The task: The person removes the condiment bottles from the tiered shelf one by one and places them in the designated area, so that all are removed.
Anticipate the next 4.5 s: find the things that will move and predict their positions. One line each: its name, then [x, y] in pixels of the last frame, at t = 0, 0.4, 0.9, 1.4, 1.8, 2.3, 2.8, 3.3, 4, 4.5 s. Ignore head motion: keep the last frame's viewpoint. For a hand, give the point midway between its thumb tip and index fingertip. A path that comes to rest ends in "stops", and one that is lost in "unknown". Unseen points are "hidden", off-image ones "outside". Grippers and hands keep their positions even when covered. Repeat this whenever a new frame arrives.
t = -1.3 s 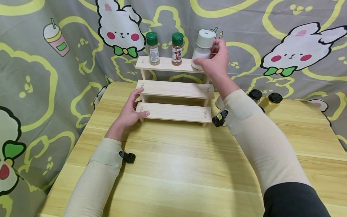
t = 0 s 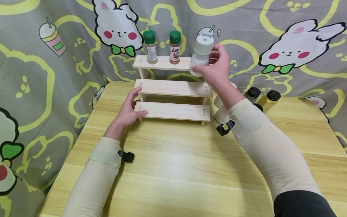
white shaker bottle with pale green lid: [201, 55] [203, 61] [206, 72] [216, 77] [227, 84] [242, 92] [262, 103] [275, 112] [285, 116] [281, 116]
right hand: [200, 56] [202, 61] [206, 69] [215, 78] [225, 83] [242, 91] [261, 103] [275, 112] [285, 117] [283, 116]

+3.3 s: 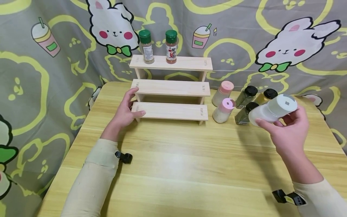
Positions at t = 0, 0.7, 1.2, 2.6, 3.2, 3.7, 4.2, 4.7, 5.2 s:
white shaker bottle with pale green lid: [272, 110] [282, 115] [278, 114] [270, 117] stops
right hand: [272, 111] [282, 115] [279, 114] [272, 116] [273, 120] [275, 129] [264, 136] [239, 138] [216, 134]

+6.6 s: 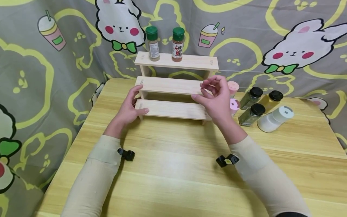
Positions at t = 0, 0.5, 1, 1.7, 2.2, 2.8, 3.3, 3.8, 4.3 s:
green-capped jar of red spice: [177, 45] [177, 45] [177, 45] [177, 45] [177, 44] [177, 45] [179, 47] [181, 51] [186, 56]
right hand: [201, 87] [195, 68] [191, 54] [182, 42] [178, 39] [177, 41] [179, 44] [183, 47] [187, 53]

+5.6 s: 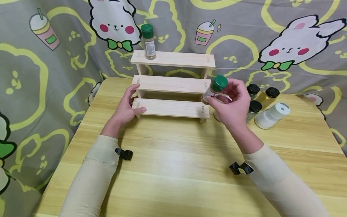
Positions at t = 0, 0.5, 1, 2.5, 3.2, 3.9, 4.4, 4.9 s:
green-capped jar of red spice: [214, 90] [224, 110] [227, 121] [226, 130] [223, 131] stops
right hand: [215, 89] [226, 110] [228, 123] [228, 131] [230, 132] [238, 121] [227, 102] [207, 86]

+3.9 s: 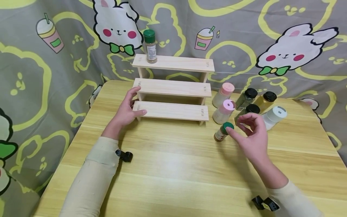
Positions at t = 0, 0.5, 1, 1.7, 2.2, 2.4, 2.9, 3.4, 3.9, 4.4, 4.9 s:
green-capped jar of beige spice: [151, 46] [151, 46] [151, 46] [151, 46] [151, 46] [151, 46] [151, 46] [151, 46] [148, 47] [152, 47] [168, 51]
right hand: [237, 123] [226, 105] [206, 89] [181, 63] [167, 52] [163, 48] [155, 44] [148, 42] [146, 44] [149, 45] [167, 49]

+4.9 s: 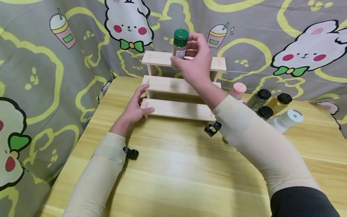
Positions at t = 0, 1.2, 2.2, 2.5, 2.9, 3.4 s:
green-capped jar of beige spice: [179, 48] [241, 68] [268, 99] [270, 111] [270, 120] [266, 130]
right hand: [178, 46] [240, 64] [268, 97] [269, 110] [269, 119] [264, 130]

